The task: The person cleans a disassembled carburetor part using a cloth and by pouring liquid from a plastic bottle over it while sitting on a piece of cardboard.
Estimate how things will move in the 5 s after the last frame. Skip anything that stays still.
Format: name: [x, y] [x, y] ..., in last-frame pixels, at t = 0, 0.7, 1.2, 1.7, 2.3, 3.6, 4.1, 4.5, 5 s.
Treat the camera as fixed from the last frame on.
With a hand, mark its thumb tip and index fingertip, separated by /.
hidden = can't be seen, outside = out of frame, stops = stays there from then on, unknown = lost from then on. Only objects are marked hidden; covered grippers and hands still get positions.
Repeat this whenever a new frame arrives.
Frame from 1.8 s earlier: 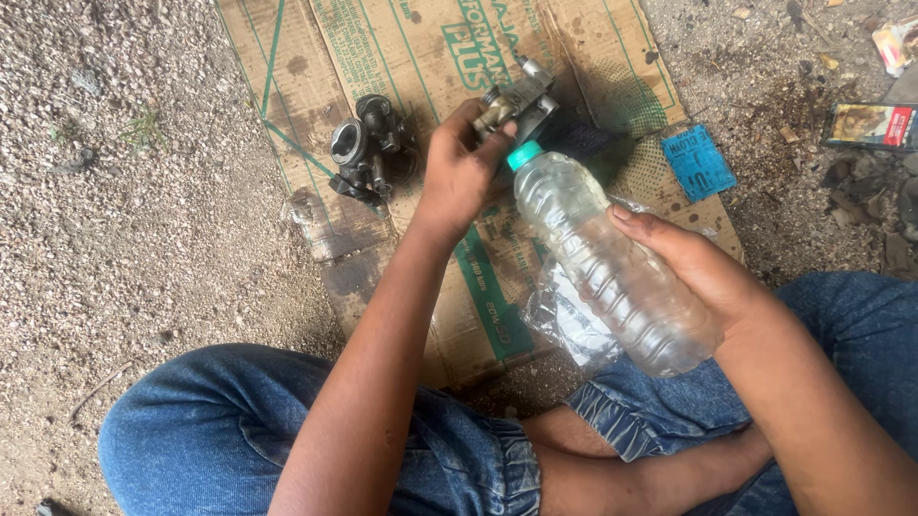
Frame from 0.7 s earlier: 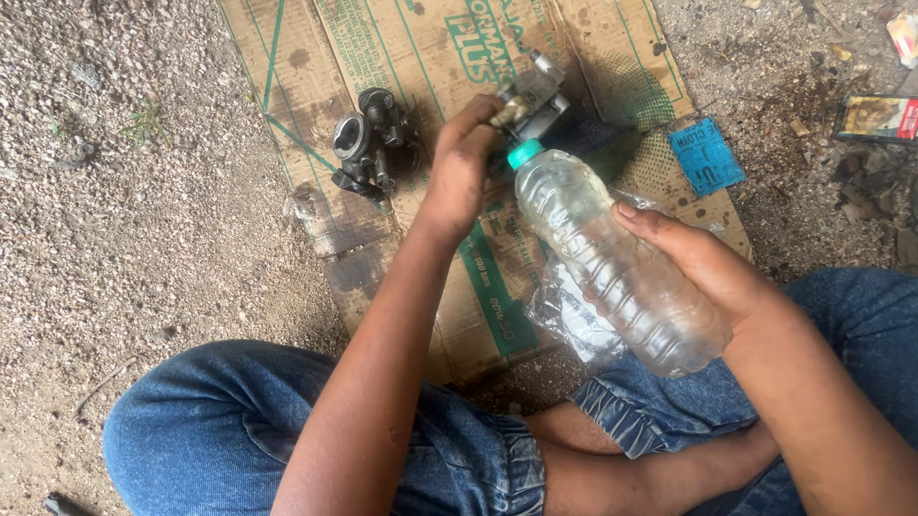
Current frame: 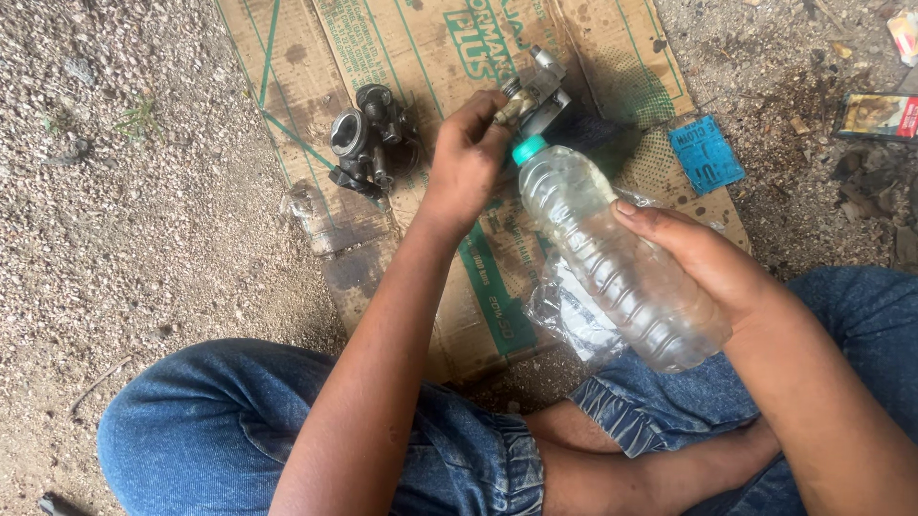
round silver carburetor part: [529, 99] [520, 100] [518, 101] [517, 97] [523, 94] [526, 97] [510, 88] [508, 98] [509, 109]
left hand: [505, 127]/[517, 104] [498, 134]/[514, 106] [494, 127]/[505, 119] [499, 118]/[505, 114] [501, 118]/[517, 107] [499, 122]/[516, 97] [474, 96]/[473, 69] [463, 93]/[476, 82] [469, 92]/[463, 68]

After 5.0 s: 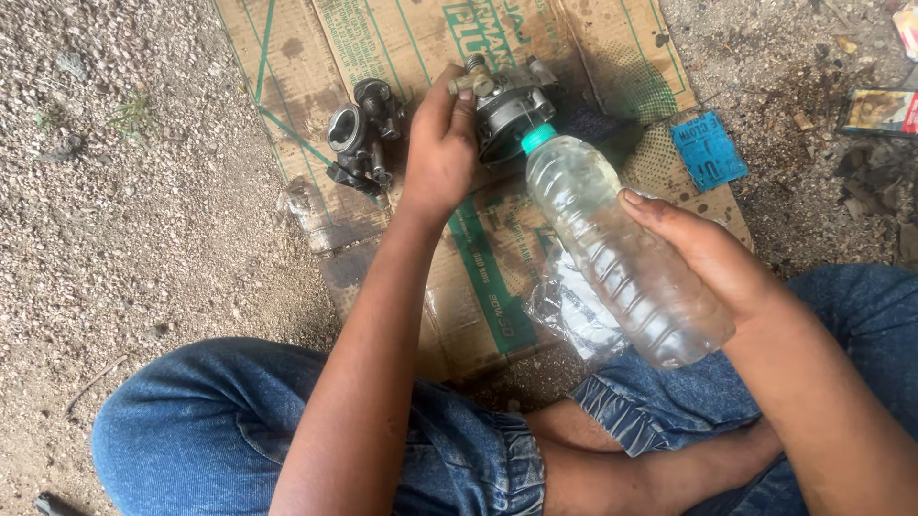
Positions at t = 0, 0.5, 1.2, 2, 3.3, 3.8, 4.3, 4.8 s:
clear plastic bottle with teal cap: [627, 248] [622, 251] [621, 249] [732, 225] [656, 270] stops
round silver carburetor part: [508, 109] [494, 102] [483, 117] [523, 105] stops
left hand: [468, 93]/[461, 68] [461, 100]/[472, 97] [446, 109]/[437, 63] [545, 126]/[524, 70] [525, 153]/[544, 125] [527, 152]/[539, 135] [520, 157]/[542, 130] [527, 154]/[547, 127]
right hand: [635, 201]/[592, 210] [631, 203]/[591, 212] [630, 202]/[590, 211] [768, 219]/[728, 195] [660, 241]/[631, 222] [649, 245]/[620, 207] [651, 243]/[623, 203] [656, 241]/[625, 202]

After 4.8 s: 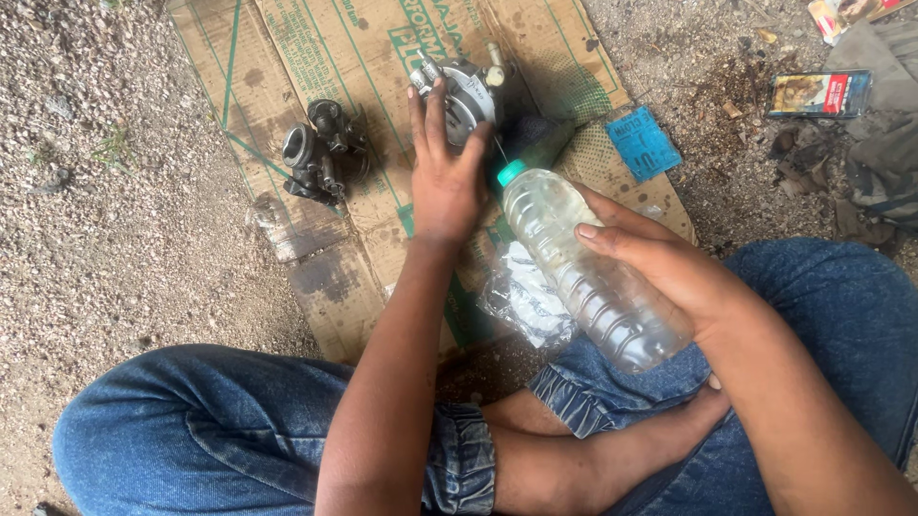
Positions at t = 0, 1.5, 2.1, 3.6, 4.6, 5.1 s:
clear plastic bottle with teal cap: [594, 268] [595, 268] [594, 265] [595, 262] [563, 249] [558, 245]
left hand: [474, 154]/[487, 125] [465, 147]/[479, 123] [473, 137]/[467, 109] [474, 160]/[456, 104] [464, 163]/[440, 109] [481, 172]/[438, 119]
right hand: [586, 234]/[564, 196] [590, 232]/[571, 198] [590, 231]/[563, 192] [598, 226]/[564, 187] [559, 213]/[531, 182] [550, 205]/[519, 167]

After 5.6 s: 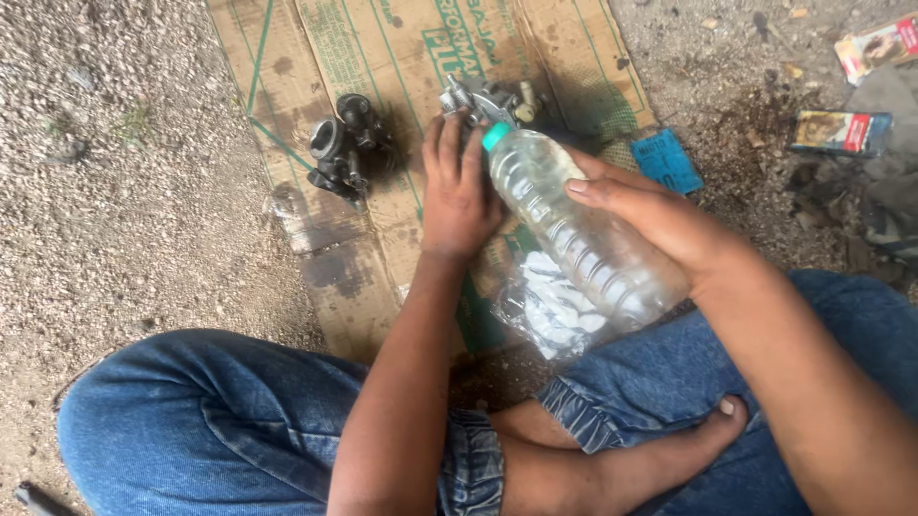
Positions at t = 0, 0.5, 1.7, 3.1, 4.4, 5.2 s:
clear plastic bottle with teal cap: [584, 226] [603, 232] [636, 244] [665, 176] hidden outside
round silver carburetor part: [485, 113] [488, 115] [475, 124] [456, 121] [442, 144] [486, 196]
left hand: [490, 175]/[483, 122] [499, 167]/[490, 115] [492, 184]/[460, 86] [444, 150]/[487, 91] [502, 123]/[476, 65] [565, 209]/[543, 174]
right hand: [574, 191]/[539, 150] [592, 197]/[559, 158] [631, 221]/[585, 165] [676, 143]/[652, 101] unknown

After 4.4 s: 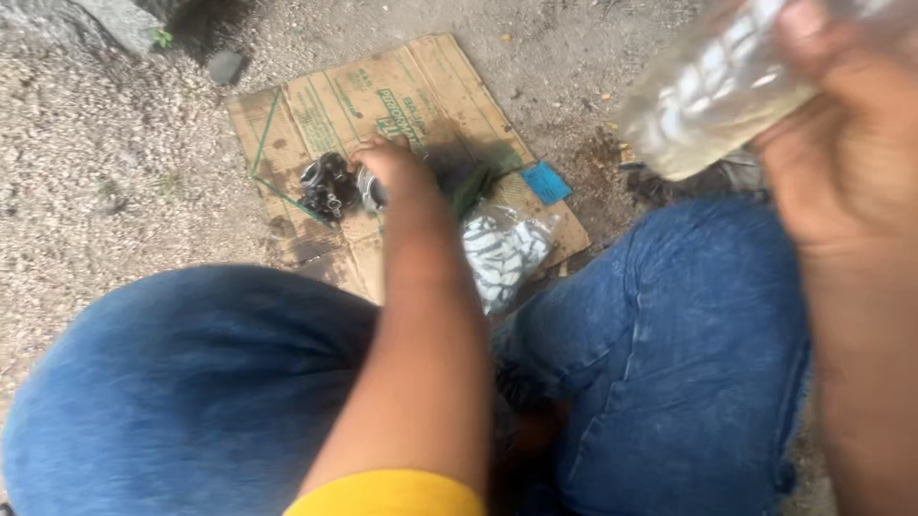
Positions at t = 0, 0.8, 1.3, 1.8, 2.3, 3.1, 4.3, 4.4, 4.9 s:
clear plastic bottle with teal cap: [746, 72] [655, 119] [522, 164] [484, 206] [467, 206] [466, 208] [502, 200] [496, 194] [489, 199]
round silver carburetor part: [376, 183] [408, 217] [421, 214] [404, 150] [397, 140] [399, 141] [389, 114] stops
left hand: [416, 167]/[397, 135] [463, 222]/[446, 202] [421, 218]/[418, 197] [388, 132]/[379, 134] [385, 123]/[375, 130] [388, 129]/[378, 130] [377, 140]/[379, 102] [371, 130]/[382, 96] [372, 132]/[382, 102]
right hand: [815, 51]/[815, 28] [616, 153]/[646, 104] [505, 180]/[524, 154] [469, 196]/[467, 159] [457, 188]/[456, 166] [456, 191]/[450, 173] [501, 187]/[486, 158] [491, 178]/[477, 151] [482, 181]/[473, 158]

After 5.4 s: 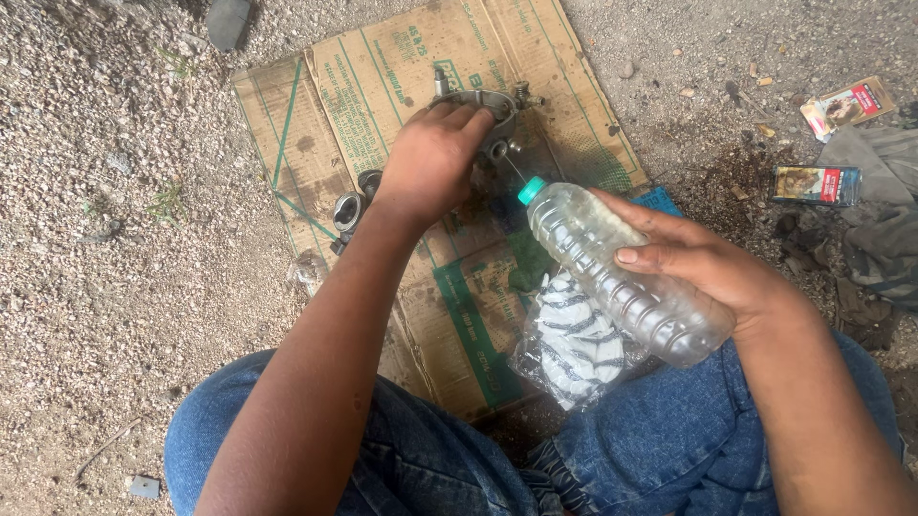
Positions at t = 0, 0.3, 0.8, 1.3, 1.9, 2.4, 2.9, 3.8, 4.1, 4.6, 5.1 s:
clear plastic bottle with teal cap: [628, 272] [627, 270] [630, 269] [627, 269] [631, 264] [679, 175] [663, 186] [677, 191] stops
round silver carburetor part: [482, 128] [482, 127] [483, 127] [482, 127] [492, 131] [455, 106] [441, 93] [547, 145] [553, 192] [575, 237] [471, 276]
left hand: [458, 146]/[486, 112] [460, 149]/[488, 117] [459, 152]/[486, 123] [458, 149]/[487, 121] [463, 160]/[476, 115] [421, 70]/[444, 88] [392, 57]/[422, 57] [519, 144]/[511, 109] [507, 231]/[539, 179] [518, 267]/[585, 207] [489, 193]/[489, 197]
right hand: [622, 259]/[596, 200] [623, 257]/[597, 200] [623, 257]/[599, 198] [616, 251]/[599, 196] [633, 256]/[604, 193] [645, 210]/[676, 157] [645, 212]/[667, 160] [589, 196]/[576, 193] [549, 236]/[544, 196] [536, 229]/[568, 161] [519, 280]/[518, 225]

